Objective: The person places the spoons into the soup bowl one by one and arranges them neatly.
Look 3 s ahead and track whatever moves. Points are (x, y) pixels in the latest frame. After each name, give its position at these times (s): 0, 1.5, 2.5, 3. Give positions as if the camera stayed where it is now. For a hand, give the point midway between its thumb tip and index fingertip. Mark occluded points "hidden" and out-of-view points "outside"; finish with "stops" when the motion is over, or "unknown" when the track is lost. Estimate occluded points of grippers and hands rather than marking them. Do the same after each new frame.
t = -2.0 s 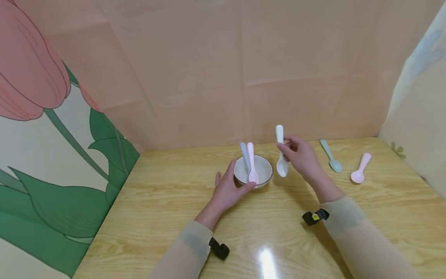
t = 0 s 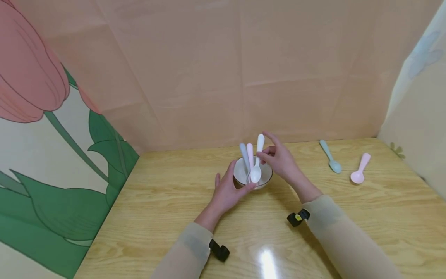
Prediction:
right hand: (268, 142) (265, 149) (271, 148) (283, 142)

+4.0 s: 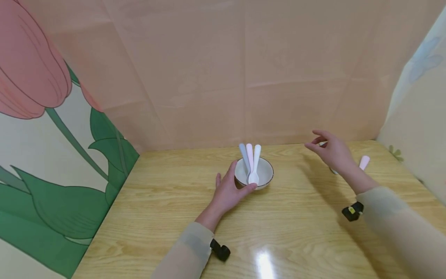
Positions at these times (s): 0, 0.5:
right hand: (317, 137) (328, 137)

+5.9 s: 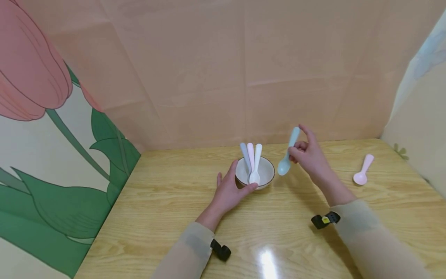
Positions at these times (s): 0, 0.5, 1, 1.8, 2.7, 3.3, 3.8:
teal plastic spoon: (289, 152) (276, 152) (267, 156) (262, 161) (260, 165) stops
right hand: (303, 136) (290, 137) (280, 141) (274, 147) (274, 151) (285, 148) (306, 145)

